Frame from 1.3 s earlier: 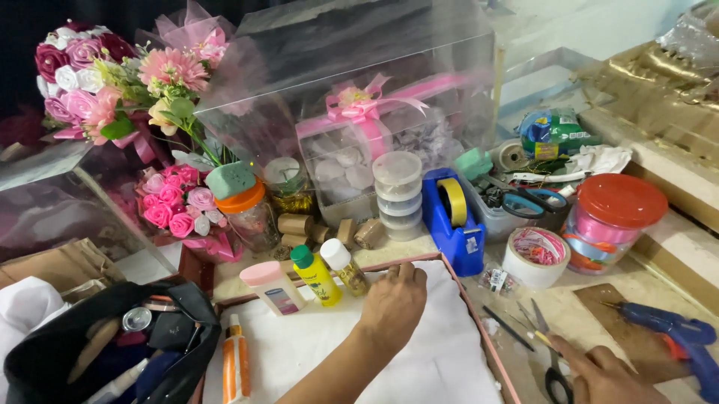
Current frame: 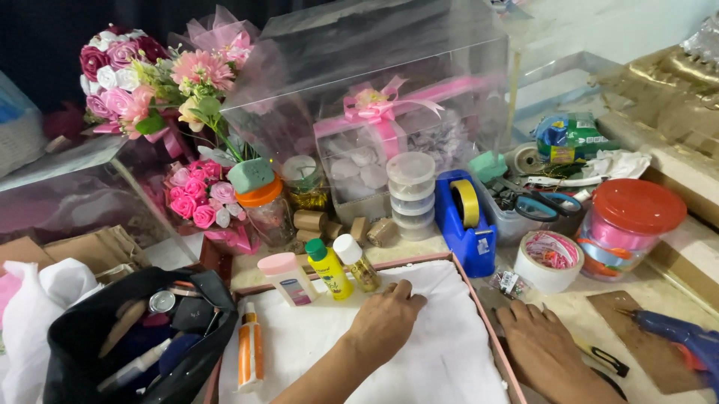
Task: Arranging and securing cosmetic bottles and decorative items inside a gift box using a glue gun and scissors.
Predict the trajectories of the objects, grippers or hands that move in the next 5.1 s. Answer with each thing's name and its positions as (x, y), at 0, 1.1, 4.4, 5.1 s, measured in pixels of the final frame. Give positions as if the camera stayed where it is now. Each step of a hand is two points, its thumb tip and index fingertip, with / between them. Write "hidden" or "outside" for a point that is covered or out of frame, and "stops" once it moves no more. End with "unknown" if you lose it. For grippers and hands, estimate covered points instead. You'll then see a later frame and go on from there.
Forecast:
left hand: (406, 310)/(416, 305) (434, 309)/(444, 297) unknown
right hand: (513, 331)/(504, 326) (555, 341)/(562, 336) outside/(520, 389) (521, 376)/(514, 346)

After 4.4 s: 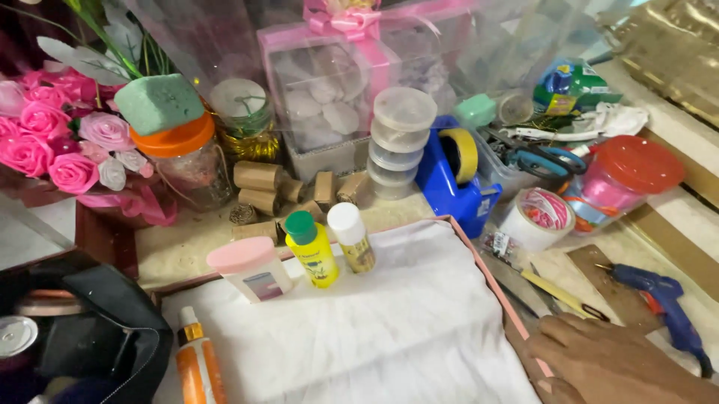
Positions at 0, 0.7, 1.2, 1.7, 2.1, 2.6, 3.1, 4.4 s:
orange spray bottle with gold collar: (199, 368) (199, 368) (199, 368) (199, 368) (199, 368) (203, 362) (395, 317) (385, 309)
right hand: (546, 383)/(533, 363) (564, 364)/(542, 326) (464, 265)/(434, 249) (437, 264)/(419, 250) (435, 261)/(415, 243) (432, 263)/(414, 245) (472, 230)/(428, 222) (485, 291)/(452, 229)

